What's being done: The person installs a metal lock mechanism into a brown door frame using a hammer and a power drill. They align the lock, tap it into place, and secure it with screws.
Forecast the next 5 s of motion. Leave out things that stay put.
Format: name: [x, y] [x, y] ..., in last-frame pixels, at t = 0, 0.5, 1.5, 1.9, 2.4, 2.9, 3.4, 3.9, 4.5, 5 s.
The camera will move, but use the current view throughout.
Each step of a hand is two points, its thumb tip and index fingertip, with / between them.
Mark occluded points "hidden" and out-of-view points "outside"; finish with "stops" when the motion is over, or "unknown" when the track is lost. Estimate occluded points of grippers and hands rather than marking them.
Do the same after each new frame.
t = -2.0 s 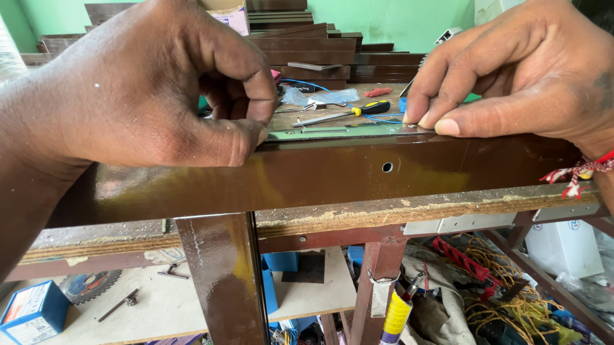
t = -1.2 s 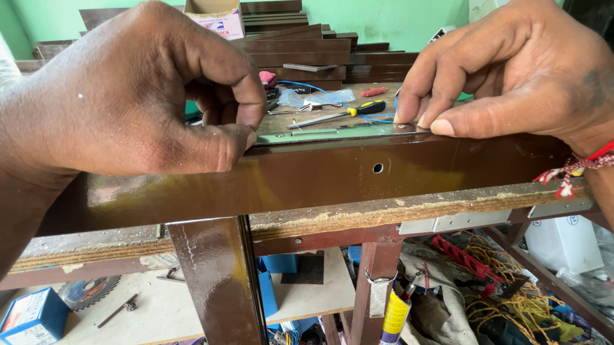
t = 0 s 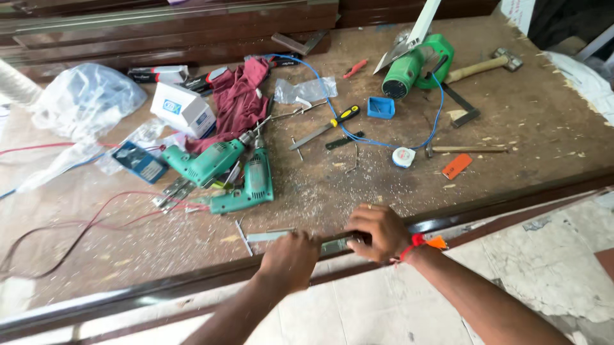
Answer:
metal mortise lock with black body: [333, 245] [336, 248] [319, 265] [284, 212] [330, 184] stops
small hammer with thin wooden handle: [465, 149] [465, 149] [465, 149] [465, 149] [457, 156] [475, 197] [402, 286] [403, 276] [394, 282] [332, 292]
left hand: [301, 266]/[306, 246] [293, 276]/[301, 251] [304, 286]/[282, 256] [299, 294]/[279, 264] [295, 296]/[274, 270] [303, 289]/[277, 271] [307, 281]/[280, 268] [308, 278]/[281, 265] [303, 278]/[279, 270] [283, 284]/[257, 272]
right hand: [351, 244]/[350, 231] [348, 251]/[342, 236] [336, 269]/[334, 256] [293, 223]/[301, 215] [445, 157]/[446, 150] [466, 227]/[455, 235] [418, 322]/[423, 327] [415, 316]/[421, 321] [400, 319]/[408, 328] [347, 317]/[353, 326]

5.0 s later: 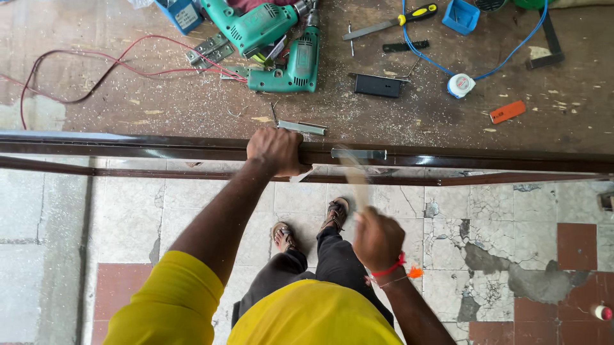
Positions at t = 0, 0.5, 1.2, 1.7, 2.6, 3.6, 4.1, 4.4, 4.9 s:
small hammer with thin wooden handle: [360, 189] [357, 194] [360, 194] [364, 194] [393, 197] [373, 182] [369, 188] [384, 185] [391, 187]
right hand: [365, 211]/[366, 219] [362, 220]/[365, 225] [365, 222]/[369, 227] [368, 226]/[372, 235] [385, 226]/[389, 233] [368, 213]/[371, 215] [372, 213]/[375, 218] [379, 213]/[381, 218] [389, 214]/[394, 220]

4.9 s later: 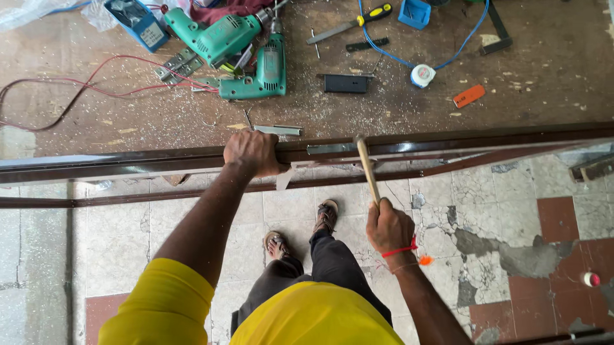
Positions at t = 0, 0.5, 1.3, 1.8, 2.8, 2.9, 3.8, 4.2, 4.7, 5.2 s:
small hammer with thin wooden handle: [369, 177] [387, 179] [393, 186] [330, 186] [369, 175] [384, 173] [359, 185] [338, 183] [398, 85] [405, 66]
right hand: [372, 204]/[377, 210] [384, 207]/[385, 213] [383, 213]/[386, 218] [339, 211]/[346, 217] [370, 200]/[375, 208] [380, 199]/[384, 207] [365, 210]/[372, 219] [346, 213]/[356, 222] [413, 97]/[418, 96] [329, 95]/[327, 66]

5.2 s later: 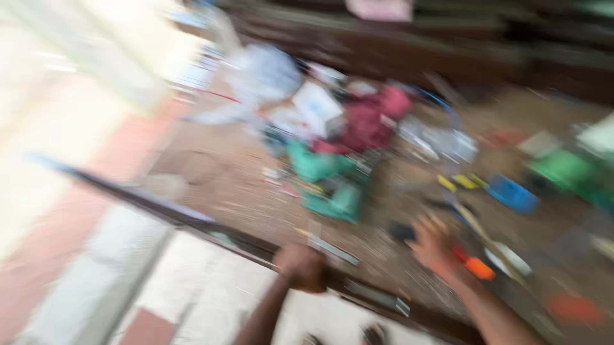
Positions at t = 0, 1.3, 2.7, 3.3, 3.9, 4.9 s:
metal mortise lock with black body: [407, 233] [370, 292] [383, 302] [380, 303] [401, 262] [403, 258]
left hand: [322, 294]/[313, 274] [332, 290]/[320, 268] [351, 290]/[351, 283] [356, 284]/[356, 280] [356, 272]/[357, 257] [357, 274]/[357, 258]
right hand: [402, 241]/[408, 216] [389, 305]/[377, 281] [418, 318]/[420, 309] [427, 315]/[428, 305] [453, 288]/[451, 277] [452, 292]/[447, 280]

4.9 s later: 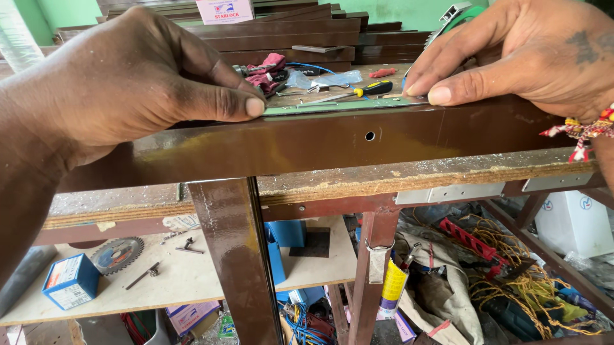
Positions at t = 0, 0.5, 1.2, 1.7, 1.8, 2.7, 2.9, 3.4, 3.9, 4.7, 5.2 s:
metal mortise lock with black body: [338, 106] [329, 107] [341, 106] [341, 104] [340, 104] [353, 103] [348, 105] stops
left hand: [260, 111]/[252, 102] [237, 116]/[237, 105] [241, 147]/[260, 105] [255, 135]/[263, 103] [250, 139]/[259, 106] [261, 143]/[254, 106] [254, 147]/[263, 108] [249, 151]/[257, 101] stops
right hand: [438, 98]/[418, 87] [440, 103]/[415, 96] [443, 105]/[420, 96] [446, 101]/[422, 92] [448, 99]/[426, 93] [475, 89]/[454, 93] [471, 89]/[454, 92] [466, 90]/[449, 93] [467, 91]/[448, 94] [469, 89]/[449, 92] [473, 89]/[447, 95]

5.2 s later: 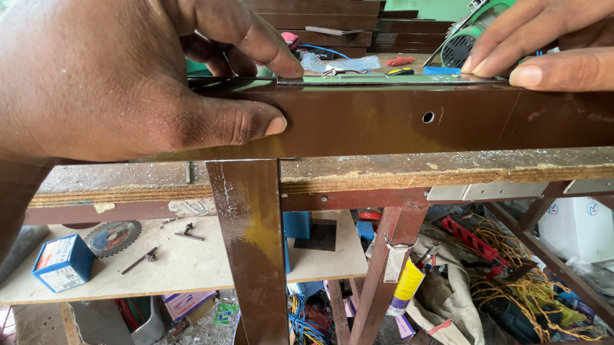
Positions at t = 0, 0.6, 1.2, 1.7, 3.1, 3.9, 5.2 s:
left hand: [273, 133]/[286, 72] [273, 125]/[278, 71] [274, 124]/[282, 70] [273, 129]/[286, 71] [285, 64]/[282, 57] [280, 71]/[288, 60] [260, 77]/[285, 66]
right hand: [529, 73]/[496, 79] [527, 73]/[493, 78] [527, 70]/[493, 78] [528, 71]/[491, 76] [512, 64]/[489, 68] [520, 70]/[490, 75] [508, 67]/[482, 68]

